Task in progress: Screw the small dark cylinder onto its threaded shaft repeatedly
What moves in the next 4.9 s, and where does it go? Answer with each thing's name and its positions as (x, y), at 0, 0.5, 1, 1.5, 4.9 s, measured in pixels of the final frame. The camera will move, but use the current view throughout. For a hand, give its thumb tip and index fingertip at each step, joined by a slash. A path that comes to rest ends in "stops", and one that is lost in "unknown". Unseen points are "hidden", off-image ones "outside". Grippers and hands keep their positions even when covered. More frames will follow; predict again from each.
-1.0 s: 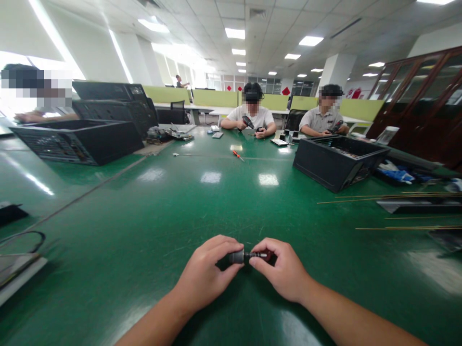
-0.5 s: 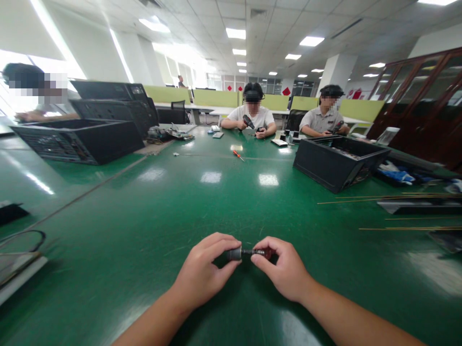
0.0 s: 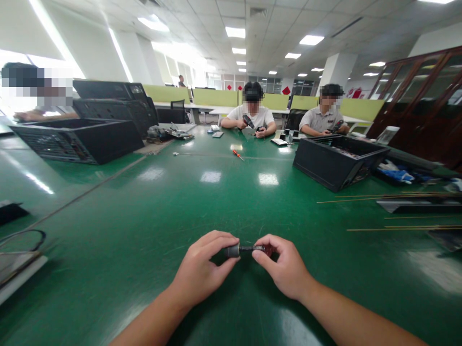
right hand: (255, 254)/(254, 253) (256, 251)/(255, 251) (256, 251)/(255, 251) (256, 250)/(256, 251) (247, 284)/(235, 278)

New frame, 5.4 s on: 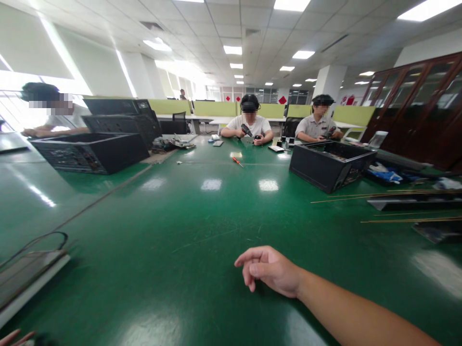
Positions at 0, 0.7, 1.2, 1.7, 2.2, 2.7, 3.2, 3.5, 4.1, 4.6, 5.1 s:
dark cylinder with threaded shaft: hidden (230, 239) (238, 245) (241, 243) (243, 246) stops
right hand: (248, 272)/(236, 268) (250, 270)/(246, 235) (253, 259)/(250, 235) (251, 250)/(248, 241) (251, 249)/(249, 247) (251, 249)/(250, 249) (252, 249)/(250, 248) (252, 249)/(250, 248) (250, 252)/(248, 241) (250, 251)/(248, 251) (251, 250)/(249, 250)

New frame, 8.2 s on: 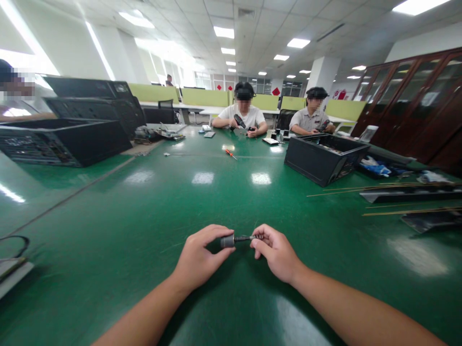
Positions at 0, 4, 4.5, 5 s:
dark cylinder with threaded shaft: (230, 241) outside hidden hidden
right hand: (252, 242)/(252, 242) (247, 256)/(233, 268) (247, 259)/(232, 269) (245, 261)/(236, 246)

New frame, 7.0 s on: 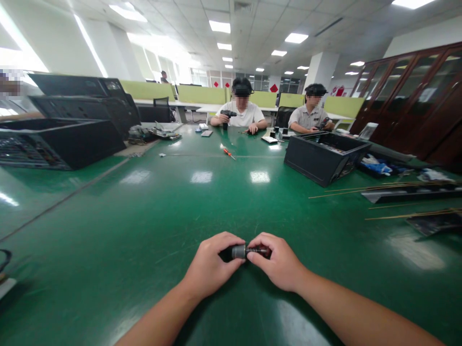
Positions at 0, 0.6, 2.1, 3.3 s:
right hand: (251, 256)/(249, 253) (251, 255)/(249, 253) (253, 249)/(252, 252) (257, 243)/(257, 244)

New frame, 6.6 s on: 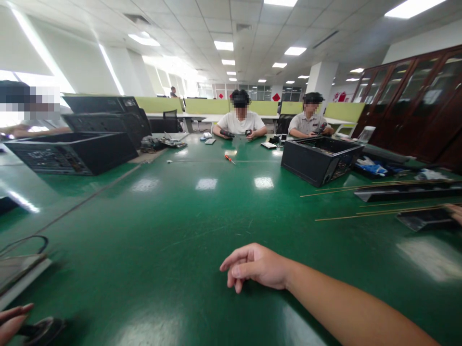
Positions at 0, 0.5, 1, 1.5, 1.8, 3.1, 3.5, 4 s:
dark cylinder with threaded shaft: (42, 332) (117, 272) (155, 242) (224, 243) (228, 246) stops
right hand: (230, 277)/(221, 273) (229, 279)/(221, 274) (234, 260)/(227, 245) (248, 255)/(240, 223) (246, 257)/(238, 232) (240, 254)/(237, 251) (238, 251)/(236, 250) (239, 249)/(237, 249)

